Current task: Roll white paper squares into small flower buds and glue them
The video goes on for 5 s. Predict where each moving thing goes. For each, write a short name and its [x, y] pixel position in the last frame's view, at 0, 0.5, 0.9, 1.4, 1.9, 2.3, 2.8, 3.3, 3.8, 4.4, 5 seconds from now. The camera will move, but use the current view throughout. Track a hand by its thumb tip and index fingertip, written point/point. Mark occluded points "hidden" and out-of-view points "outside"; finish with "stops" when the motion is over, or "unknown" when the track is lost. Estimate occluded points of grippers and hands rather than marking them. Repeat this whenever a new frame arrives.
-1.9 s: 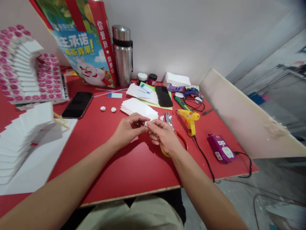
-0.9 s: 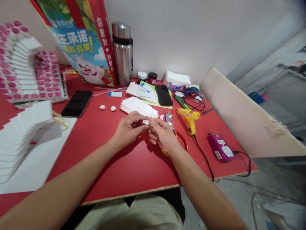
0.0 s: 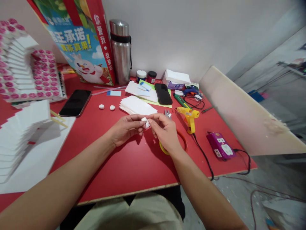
small white paper bud: [145, 121] [145, 121] [144, 124] [139, 117] [107, 110] [106, 111] [106, 112] [106, 112] [106, 111] [138, 115] [140, 114]
left hand: [147, 123]/[149, 119] [149, 125]/[147, 120] [148, 125]/[148, 126] [142, 119]/[139, 116] [110, 111]/[107, 112] [106, 108]/[103, 104] [81, 89]/[79, 81] [101, 104]/[98, 104] [107, 111]/[105, 111] [142, 117]/[142, 113] [141, 115]/[139, 112]
right hand: [149, 119]/[147, 119] [146, 120]/[147, 122] [144, 121]/[146, 126] [151, 118]/[151, 120] [158, 118]/[161, 124] [158, 113]/[158, 121] [170, 107]/[171, 119] [152, 109]/[148, 109] [157, 108]/[153, 108] [141, 116]/[139, 115] [145, 113]/[143, 115]

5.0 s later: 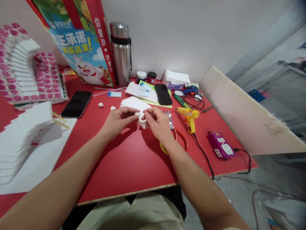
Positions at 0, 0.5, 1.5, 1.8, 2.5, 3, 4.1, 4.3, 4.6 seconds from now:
left hand: [141, 116]/[140, 112] [143, 116]/[141, 115] [140, 117]/[144, 117] [139, 117]/[144, 117] [141, 119]/[143, 105] [141, 117]/[142, 114] [143, 120]/[146, 117] [144, 120]/[143, 116] [141, 119]/[135, 115]
right hand: [145, 113]/[144, 115] [142, 116]/[141, 117] [141, 118]/[142, 120] [141, 118]/[142, 121] [140, 113]/[144, 118] [140, 116]/[143, 117] [140, 116]/[145, 119] [144, 107]/[144, 117] [142, 108]/[142, 117]

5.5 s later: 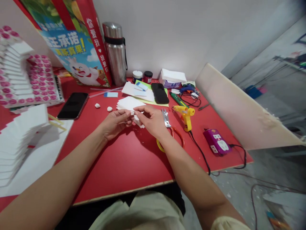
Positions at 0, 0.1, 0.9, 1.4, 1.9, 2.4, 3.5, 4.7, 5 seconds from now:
small white paper bud: [132, 113] [132, 113] [132, 115] [114, 113] [100, 111] [96, 114] stops
white paper sheet: [133, 103] [133, 103] [133, 103] [133, 103] [133, 103] [134, 109] [143, 123] [145, 109] [145, 109]
left hand: [133, 113]/[133, 115] [133, 113]/[132, 115] [134, 114]/[134, 115] [106, 97]/[104, 99] [104, 114]/[103, 110] [106, 96]/[103, 102] [133, 116]/[133, 113] [93, 106]/[94, 108] [104, 104]/[104, 100]
right hand: [136, 112]/[133, 111] [135, 113]/[133, 113] [135, 114]/[134, 116] [153, 104]/[150, 104] [142, 118]/[142, 116] [145, 117]/[143, 119] [150, 103]/[148, 113] [149, 117]/[148, 114] [149, 116]/[148, 113]

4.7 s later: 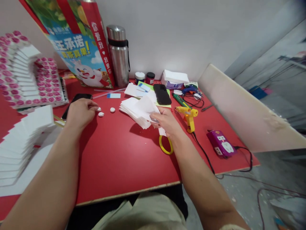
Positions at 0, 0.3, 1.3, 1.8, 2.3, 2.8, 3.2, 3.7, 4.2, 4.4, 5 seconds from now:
small white paper bud: [112, 110] [112, 110] hidden hidden [103, 110] stops
white paper sheet: [148, 110] [149, 110] [148, 109] [148, 111] [148, 111] [145, 126] [143, 127] [142, 126] [143, 121] [144, 123] [144, 120]
left hand: [97, 106]/[98, 108] [107, 105]/[108, 101] unknown
right hand: [152, 118]/[151, 115] [152, 117]/[151, 113] [151, 117]/[150, 114] [151, 118]/[149, 115] [151, 118]/[150, 116] [141, 115]/[144, 120] [159, 103]/[161, 113] [140, 119]/[142, 113] [145, 116]/[142, 110] [145, 117]/[143, 110] [152, 107]/[148, 114]

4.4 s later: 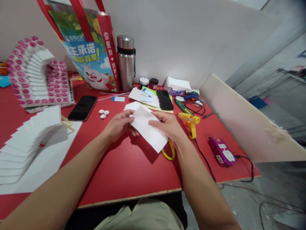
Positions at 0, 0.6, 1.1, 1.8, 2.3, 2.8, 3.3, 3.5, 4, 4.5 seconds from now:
white paper sheet: [148, 128] [148, 125] [150, 133] [149, 128] [152, 128] [151, 130] [151, 130] [150, 127] [149, 126] [152, 134]
left hand: [137, 117]/[139, 116] [136, 113]/[135, 117] [143, 120]/[142, 125] [137, 116]/[136, 116] [138, 119]/[141, 117] [141, 118]/[140, 126] [142, 120]/[138, 125] [141, 118]/[138, 121] [135, 119]/[139, 116] [139, 121]/[141, 119]
right hand: [149, 122]/[146, 115] [156, 112]/[151, 119] [144, 115]/[135, 132] [150, 121]/[145, 114] [154, 120]/[150, 118] [154, 121]/[149, 124] [155, 120]/[149, 121] [150, 116]/[149, 115] [152, 121]/[148, 116] [153, 119]/[146, 116]

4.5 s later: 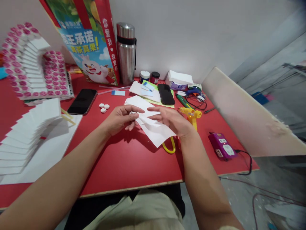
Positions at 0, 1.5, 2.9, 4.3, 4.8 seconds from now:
white paper sheet: [154, 128] [153, 133] [143, 121] [143, 118] [142, 121]
left hand: [141, 115]/[142, 113] [143, 119]/[143, 117] [144, 115]/[139, 129] [140, 115]/[141, 126] [142, 120]/[138, 125]
right hand: [155, 112]/[148, 110] [138, 123]/[140, 127] [143, 121]/[145, 127] [145, 120]/[147, 125] [144, 121]/[145, 127]

